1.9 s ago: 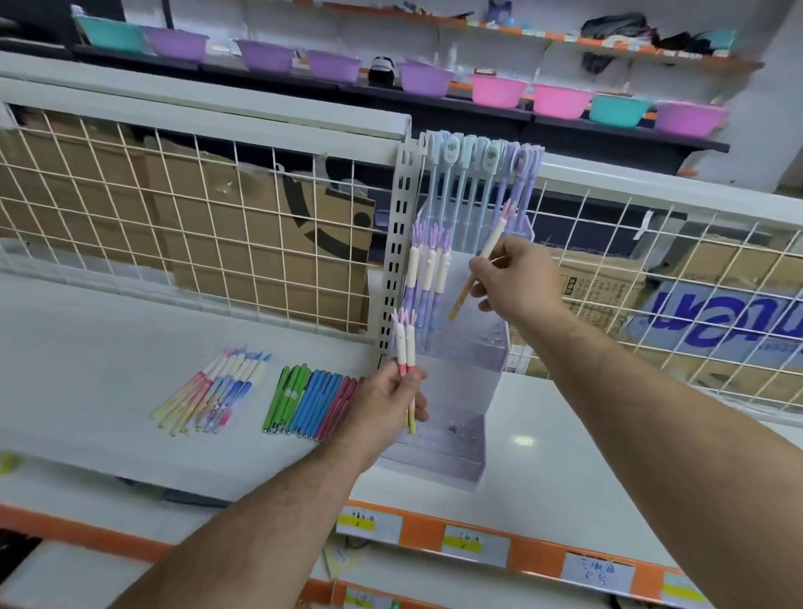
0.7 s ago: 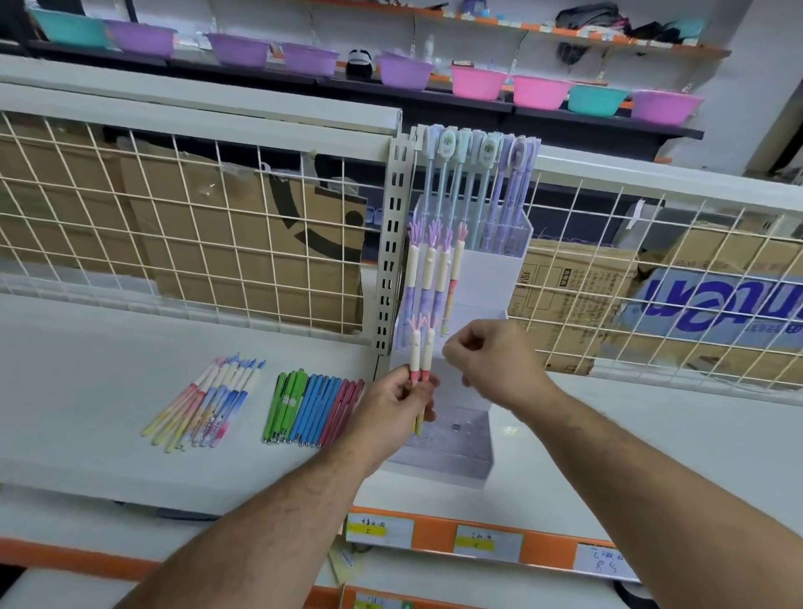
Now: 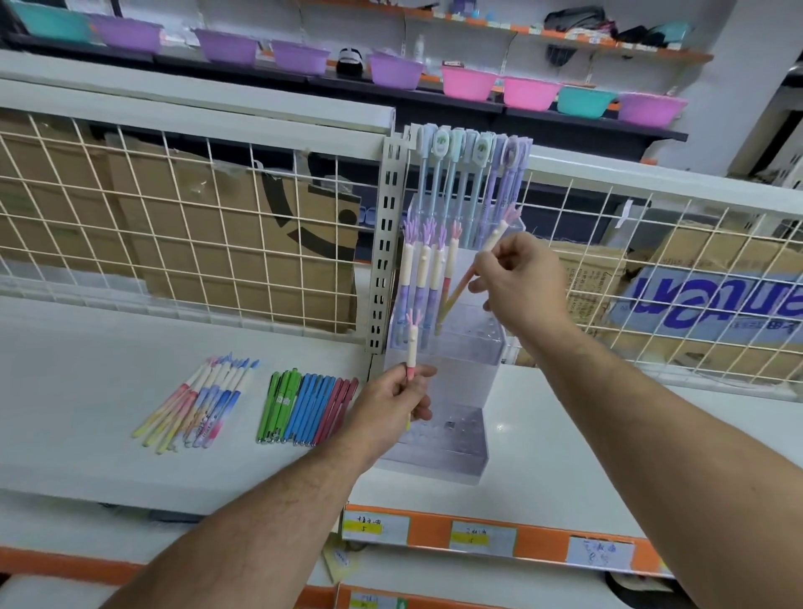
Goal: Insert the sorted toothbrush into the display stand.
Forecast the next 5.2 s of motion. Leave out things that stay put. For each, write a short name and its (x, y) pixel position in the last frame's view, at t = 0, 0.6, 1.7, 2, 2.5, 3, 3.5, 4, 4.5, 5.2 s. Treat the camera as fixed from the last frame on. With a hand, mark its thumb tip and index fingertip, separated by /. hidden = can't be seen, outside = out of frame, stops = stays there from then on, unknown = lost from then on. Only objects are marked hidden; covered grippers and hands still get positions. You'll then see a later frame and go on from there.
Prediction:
pink and yellow pen-like toothbrush: (474, 269) (450, 286) stops
pink and yellow pen-like toothbrush: (412, 368) (413, 368) (477, 272) (460, 280) (450, 293) stops
pink and yellow pen-like toothbrush: (179, 409) (179, 409) (179, 409) (179, 409) (179, 409) (179, 409) (179, 409) (179, 409) (179, 409) (166, 387)
pink and yellow pen-like toothbrush: (173, 404) (173, 404) (173, 404) (173, 404) (173, 404) (173, 404) (173, 404) (173, 402) (174, 400) (163, 388)
pink and yellow pen-like toothbrush: (167, 401) (167, 401) (167, 401) (167, 401) (167, 401) (167, 401) (167, 401) (164, 398) (160, 395) (152, 387)
left hand: (419, 375)/(436, 370) (419, 374)/(436, 367) (428, 426)/(424, 400) (428, 427)/(423, 400) (428, 426)/(422, 400) (428, 426)/(422, 401) (410, 445)/(412, 412) (241, 415)/(247, 395) (185, 402)/(169, 388) (164, 401)/(157, 401)
right hand: (485, 256)/(486, 265) (456, 280)/(457, 285) (481, 252)/(488, 264) (463, 258)/(470, 270) (448, 278)/(455, 287) (453, 342)/(461, 339) (424, 393)/(429, 378) (286, 403)/(292, 385) (228, 394)/(230, 380) (224, 386)/(220, 377)

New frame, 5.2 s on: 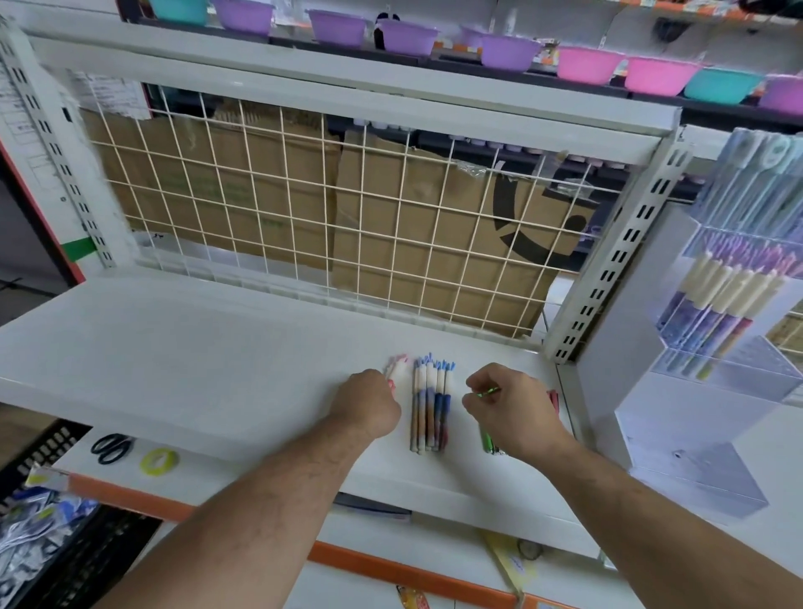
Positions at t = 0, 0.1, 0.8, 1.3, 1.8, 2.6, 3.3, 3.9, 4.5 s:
pink and yellow pen-like toothbrush: (391, 387) (391, 387) (503, 371) (688, 399) outside (802, 290) (766, 309) (795, 316) (795, 316)
pink and yellow pen-like toothbrush: (385, 387) (384, 387) (490, 371) (664, 396) (702, 400) (697, 399) (695, 399) (715, 406) outside
pink and yellow pen-like toothbrush: (379, 385) (379, 386) (479, 371) (658, 399) (698, 402) (692, 400) (690, 401) (697, 404) (690, 398)
left hand: (381, 399)/(377, 398) (380, 400)/(378, 396) (486, 379)/(497, 386) (651, 414)/(671, 429) (694, 403)/(709, 406) (680, 399)/(714, 402) (684, 406)/(711, 402) (690, 411)/(711, 421) (682, 405)/(708, 406)
right hand: (466, 395)/(467, 386) (469, 397)/(470, 389) (525, 392)/(525, 389) (671, 398)/(684, 412) (782, 384)/outside (779, 281)/(782, 292) (740, 311)/(749, 321) (713, 398)/(727, 411) outside

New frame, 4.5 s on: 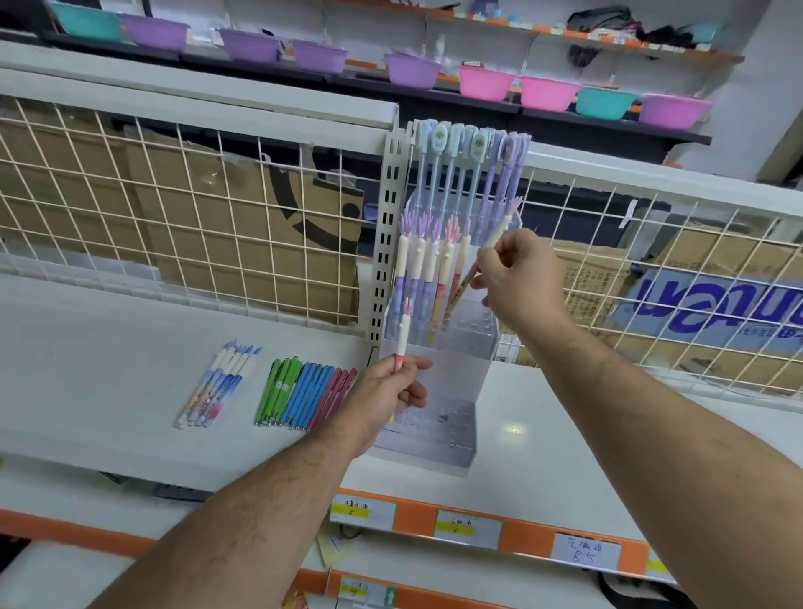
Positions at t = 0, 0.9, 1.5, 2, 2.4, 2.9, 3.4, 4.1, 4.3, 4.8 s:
pink and yellow pen-like toothbrush: (478, 264) (456, 282) stops
pink and yellow pen-like toothbrush: (400, 357) (400, 355) (436, 342) (480, 271) (470, 270) (470, 271) (455, 284) stops
left hand: (410, 366)/(430, 365) (409, 362)/(431, 362) (436, 410)/(428, 387) (425, 416)/(412, 389) (424, 416)/(414, 392) (425, 417)/(414, 393) (425, 416)/(415, 393) (424, 418)/(415, 392) (422, 420)/(414, 392) (359, 417)/(367, 385)
right hand: (490, 251)/(490, 261) (465, 296)/(466, 302) (438, 325)/(450, 340) (489, 254)/(492, 268) (475, 248)/(476, 262) (476, 251)/(477, 261) (457, 276)/(464, 289) (466, 331)/(464, 337) (456, 350)/(457, 352) (393, 387)/(398, 366)

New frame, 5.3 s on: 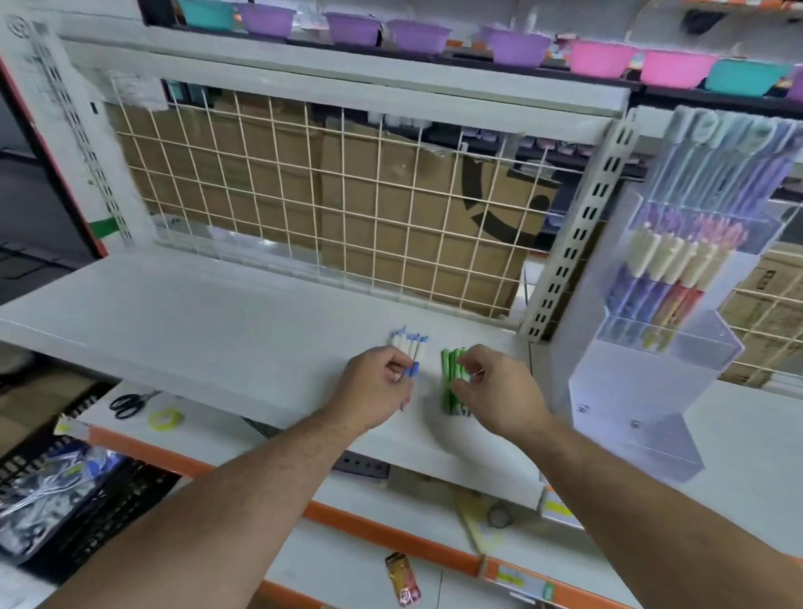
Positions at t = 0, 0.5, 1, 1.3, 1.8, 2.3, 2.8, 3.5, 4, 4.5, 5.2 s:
blue and tan pen-like toothbrush: hidden (395, 365) (390, 362) (385, 355) (465, 341) (581, 370) (700, 384) (770, 268) (738, 266) (717, 282) (720, 285)
blue and tan pen-like toothbrush: hidden (388, 362) (384, 362) (379, 355) (458, 338) (574, 359) (665, 368) (634, 364) (644, 356) (650, 356) (663, 361)
blue and tan pen-like toothbrush: (389, 364) (381, 360) (378, 362) (374, 355) (446, 341) (563, 360) (651, 374) (621, 366) (628, 363) (632, 362) (635, 368)
left hand: (404, 381)/(410, 368) (388, 357)/(376, 369) (387, 356)/(376, 368) (383, 350)/(373, 357) (449, 346)/(452, 363) (571, 371)/(587, 376) (664, 387)/(675, 385) (635, 379)/(640, 377) (635, 376)/(646, 378) (638, 377)/(648, 380) (643, 380)/(652, 384)
right hand: (457, 379)/(460, 363) (437, 361)/(438, 350) (439, 358)/(438, 351) (448, 357)/(447, 353) (456, 341)/(464, 361) (565, 361)/(579, 373) (683, 374)/(690, 392) (759, 261)/(759, 268) (733, 251)/(730, 261) (703, 278)/(706, 299) (679, 351)/(687, 355)

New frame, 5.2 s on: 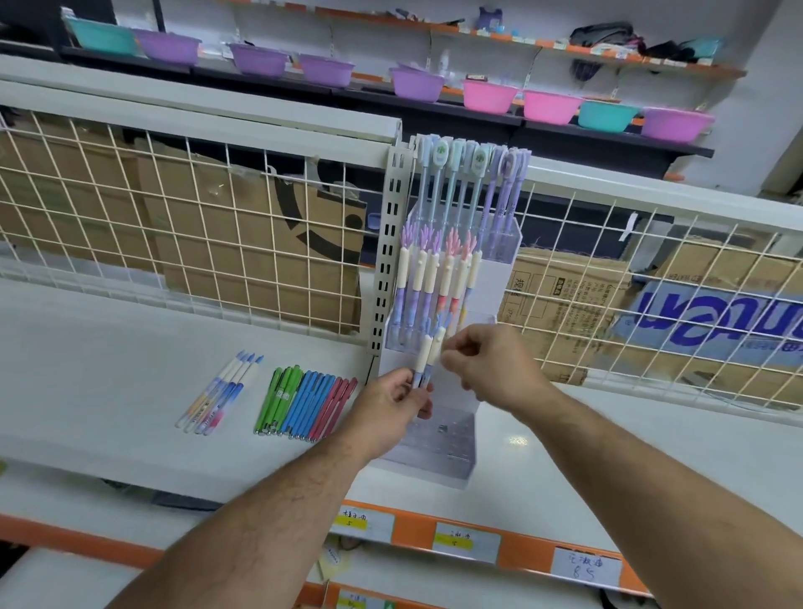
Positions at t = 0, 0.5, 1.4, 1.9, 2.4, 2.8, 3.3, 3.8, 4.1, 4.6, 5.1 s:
blue and tan pen-like toothbrush: (430, 364) (477, 308) (467, 300) (469, 298) (469, 298) (469, 298) (469, 298) (469, 298) (469, 298) (469, 298) hidden
blue and tan pen-like toothbrush: (418, 373) (416, 372) (417, 370) (421, 372) (472, 328) (498, 284) (471, 301) stops
left hand: (424, 384)/(432, 387) (421, 385)/(432, 383) (418, 383)/(432, 381) (424, 379)/(437, 380) (438, 436)/(427, 403) (437, 435)/(424, 404) (435, 434)/(422, 403) (434, 434)/(421, 404) (434, 434)/(422, 403) (431, 438)/(418, 405) (295, 421)/(304, 396)
right hand: (443, 354)/(448, 358) (481, 296)/(484, 307) (472, 292)/(476, 304) (426, 364)/(430, 369) (473, 319)/(481, 332) (504, 269)/(508, 281) (470, 288)/(477, 299) (477, 295)/(479, 302) (478, 341)/(477, 343) (447, 390)/(448, 374) (327, 391)/(333, 371)

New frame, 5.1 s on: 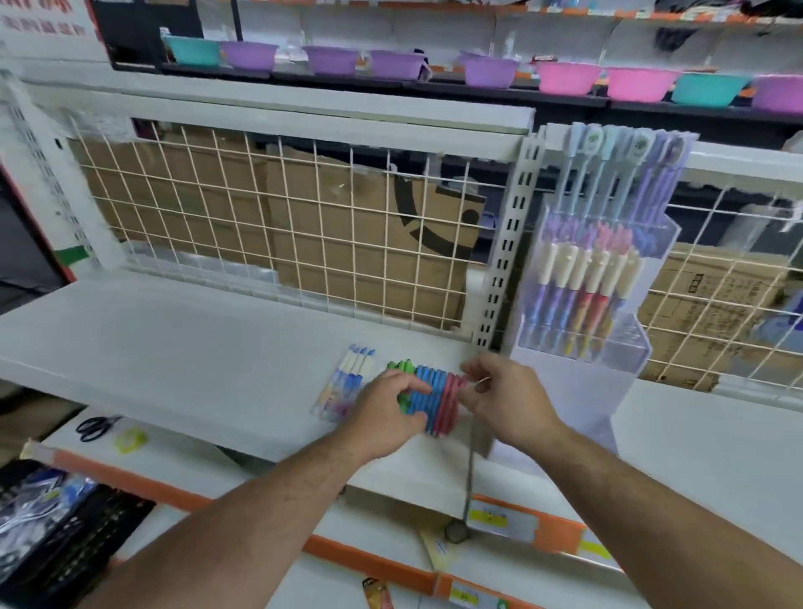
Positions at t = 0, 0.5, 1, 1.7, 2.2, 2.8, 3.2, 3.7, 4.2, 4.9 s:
blue and tan pen-like toothbrush: (333, 380) (331, 377) (341, 373) (359, 363) (456, 373) (576, 384) (622, 371) (672, 275) (644, 288) (637, 296)
bunch of blue and white pen-like toothbrushes: (349, 384) (346, 379) (352, 374) (364, 359) (448, 362) (543, 379) (543, 367) (535, 372) (539, 376) (545, 377)
left hand: (424, 415)/(433, 391) (354, 383)/(331, 376) (338, 388)/(342, 372) (361, 366)/(363, 376) (443, 388)/(449, 389) (564, 377)/(582, 409) (566, 362)/(584, 369) (551, 398)/(569, 394) (552, 398)/(572, 398) (570, 404)/(581, 397)
right hand: (459, 387)/(461, 367) (384, 376)/(387, 364) (383, 371)/(384, 364) (394, 375)/(396, 373) (459, 367)/(464, 381) (585, 371)/(598, 382) (623, 361)/(635, 367) (673, 275)/(679, 280) (646, 286)/(648, 291) (637, 331)/(641, 340)

